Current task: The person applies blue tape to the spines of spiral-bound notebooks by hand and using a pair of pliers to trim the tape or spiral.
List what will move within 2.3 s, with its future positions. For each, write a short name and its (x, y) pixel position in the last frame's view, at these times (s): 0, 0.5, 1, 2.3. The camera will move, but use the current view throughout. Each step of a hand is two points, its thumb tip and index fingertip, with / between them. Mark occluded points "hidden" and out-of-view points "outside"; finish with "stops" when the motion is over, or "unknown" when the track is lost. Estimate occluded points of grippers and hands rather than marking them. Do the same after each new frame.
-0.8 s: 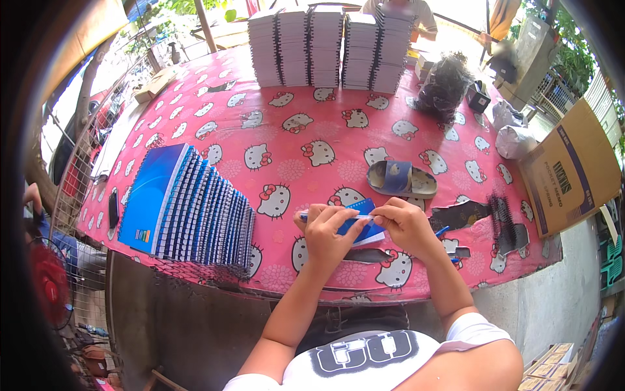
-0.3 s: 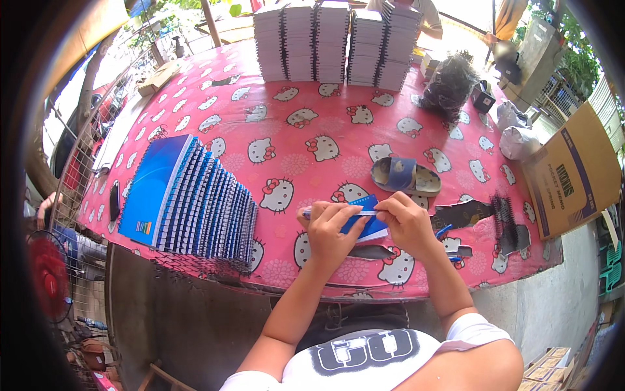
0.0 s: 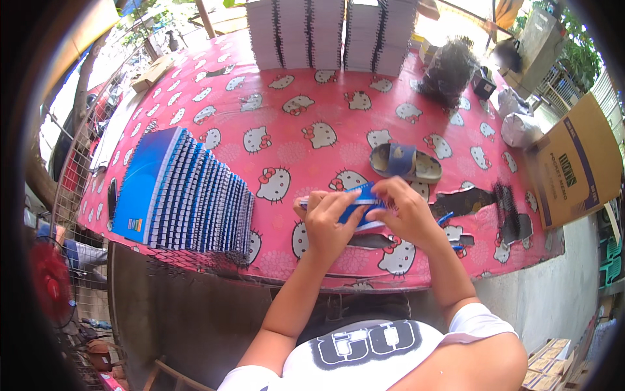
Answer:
slide sandal with blue strap: (405, 163) (405, 163) (405, 153) (354, 168)
left hand: (363, 208)/(356, 193) (357, 208)/(355, 201) (368, 210)/(361, 199) (323, 204)/(316, 184)
right hand: (374, 203)/(377, 196) (372, 207)/(377, 201) (422, 178)/(426, 158) (375, 176)/(369, 158)

